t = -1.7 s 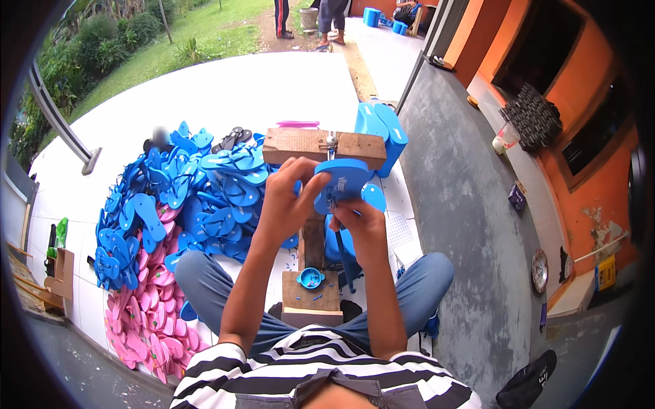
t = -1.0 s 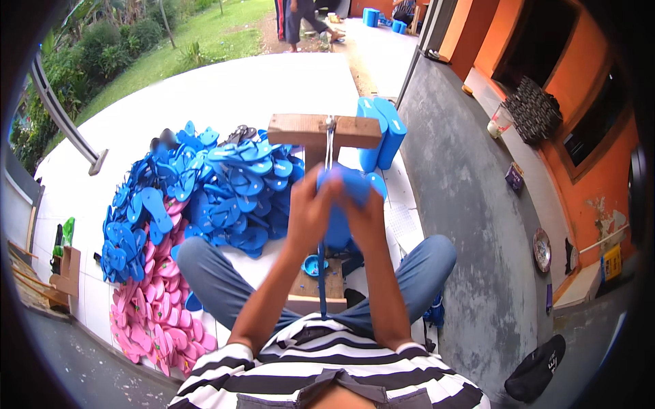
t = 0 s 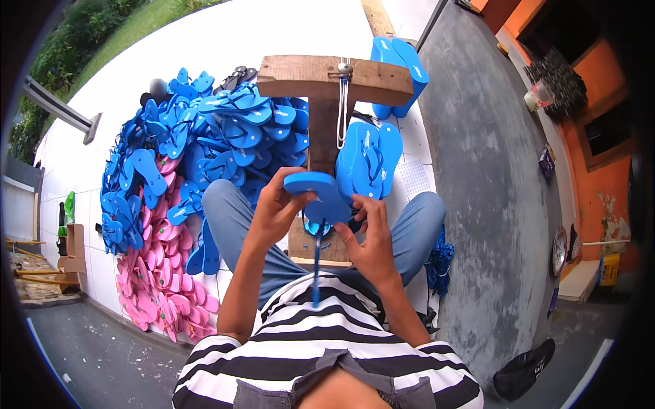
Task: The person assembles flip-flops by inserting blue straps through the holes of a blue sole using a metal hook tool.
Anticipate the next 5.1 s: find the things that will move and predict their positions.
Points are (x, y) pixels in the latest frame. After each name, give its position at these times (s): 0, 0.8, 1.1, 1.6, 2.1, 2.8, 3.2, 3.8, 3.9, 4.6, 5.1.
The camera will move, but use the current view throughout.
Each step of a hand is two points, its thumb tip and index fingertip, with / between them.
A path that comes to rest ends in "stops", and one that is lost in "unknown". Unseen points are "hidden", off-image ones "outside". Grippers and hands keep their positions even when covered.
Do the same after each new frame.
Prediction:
blue flip-flop with strap: (321, 201) (324, 147) (330, 87) (322, 101) (322, 101) (322, 101) (322, 101) (322, 101) (322, 101) (322, 107) (321, 122)
left hand: (314, 196)/(310, 178) (339, 159)/(309, 121) (343, 82)/(310, 45) (300, 139)/(298, 127) (297, 171)/(306, 160) (298, 190)/(318, 176) (303, 207)/(309, 196) (349, 190)/(349, 184) (352, 190)/(353, 183) (324, 71)/(312, 54) (322, 92)/(324, 83)
right hand: (337, 226)/(342, 207) (345, 164)/(356, 155) (344, 109)/(351, 110) (362, 128)/(332, 122) (364, 124)/(339, 123) (335, 139)/(346, 126) (314, 214)/(298, 216) (373, 173)/(372, 166) (365, 168)/(365, 160) (348, 140)/(334, 151) (351, 130)/(337, 137)

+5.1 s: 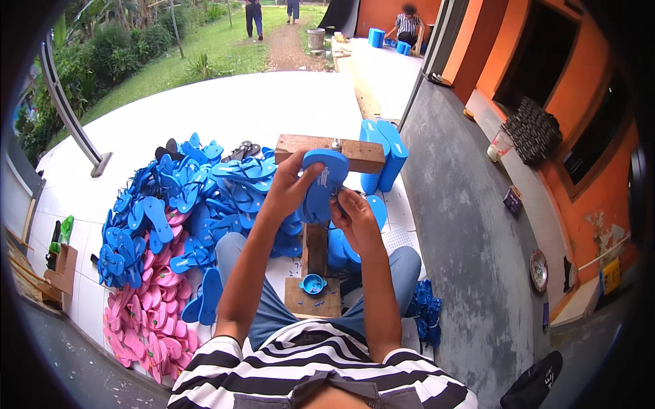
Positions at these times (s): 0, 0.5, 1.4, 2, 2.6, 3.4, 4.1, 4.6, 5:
blue flip-flop with strap: (321, 186) (327, 186) (317, 293) (266, 250) (287, 259) (302, 257) (258, 235) (217, 204) (217, 204)
blue flip-flop with strap: (341, 241) (341, 241) (341, 241) (352, 226) (354, 263) (300, 267) (243, 237) (210, 206) (210, 206)
left hand: (324, 163)/(324, 156) (326, 167)/(324, 160) (325, 314)/(317, 302) (231, 247)/(232, 243) (282, 287)/(268, 272) (300, 303)/(292, 284) (267, 267)/(260, 260) (211, 208)/(212, 212) (234, 209)/(230, 204)
right hand: (343, 193)/(333, 199) (353, 168)/(334, 162) (321, 293)/(328, 274) (342, 249)/(368, 234) (345, 303)/(376, 275) (308, 311)/(325, 270) (281, 288)/(284, 248) (339, 251)/(344, 244) (329, 245)/(350, 231)

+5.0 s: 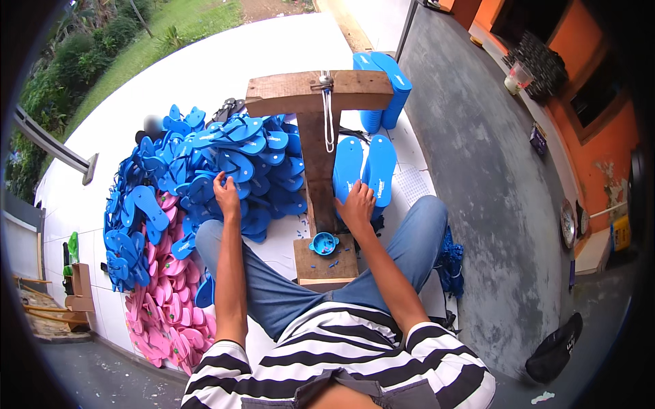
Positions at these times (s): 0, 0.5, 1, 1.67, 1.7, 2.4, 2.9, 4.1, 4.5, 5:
blue flip-flop sole: (348, 169) (334, 212) (326, 171) (328, 138) (330, 136) (326, 120) (303, 115) stops
blue flip-flop sole: (380, 170) (380, 170) (380, 170) (381, 168) (381, 168) (382, 168) (373, 205) (329, 135) (332, 122) (332, 122)
left hand: (227, 177)/(222, 172) (333, 215)/(323, 192) (333, 200)/(319, 175) (332, 137)/(313, 116) (333, 134)/(313, 114) (326, 92)/(330, 61) (361, 207)/(345, 176) (323, 118)/(300, 104) (316, 126)/(300, 106) (324, 170)/(307, 147)
right hand: (338, 199)/(358, 180) (336, 271)/(367, 238) (348, 191)/(355, 170) (342, 163)/(364, 127) (341, 160)/(364, 125) (367, 186)/(393, 173) (354, 240)/(400, 219) (347, 136)/(378, 109) (341, 133)/(361, 116) (334, 157)/(334, 151)

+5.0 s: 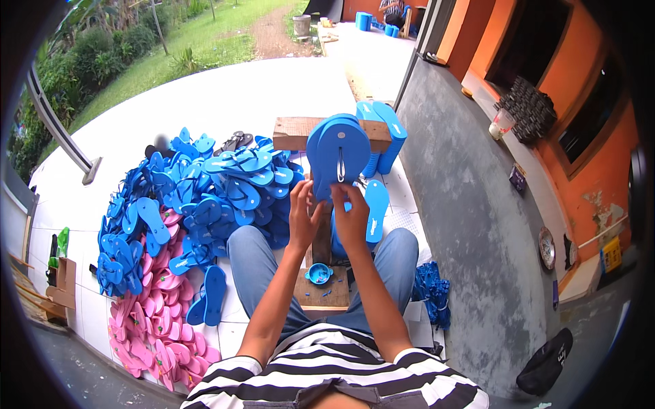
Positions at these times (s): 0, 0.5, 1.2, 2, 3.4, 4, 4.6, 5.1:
left hand: (323, 204)/(310, 182) (326, 227)/(307, 205) (328, 194)/(310, 177) (323, 191)/(321, 156) (329, 199)/(315, 161) (330, 197)/(316, 161) (330, 196)/(317, 161) (330, 199)/(319, 156)
right hand: (335, 191)/(335, 186) (324, 209)/(356, 189) (316, 197)/(344, 181) (335, 197)/(330, 173) (330, 283)/(325, 271) (331, 291)/(321, 274) (347, 236)/(329, 230) (394, 204)/(364, 176)

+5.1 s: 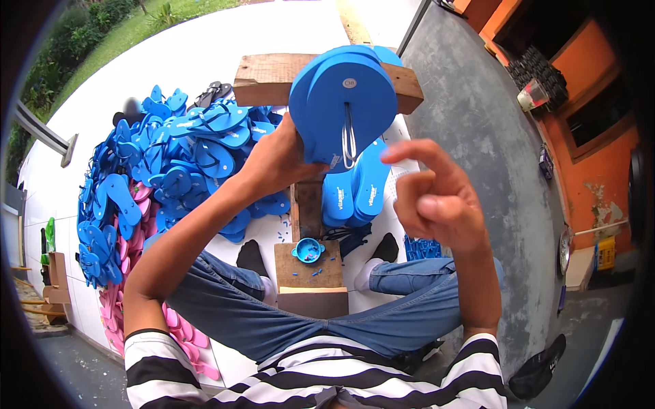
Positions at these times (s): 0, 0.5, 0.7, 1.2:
left hand: (321, 169)/(307, 110) (323, 169)/(306, 116) (325, 169)/(306, 117) (324, 170)/(306, 124)
right hand: (426, 206)/(379, 153) (385, 174)/(359, 124) (380, 184)/(351, 143) (375, 187)/(354, 150)

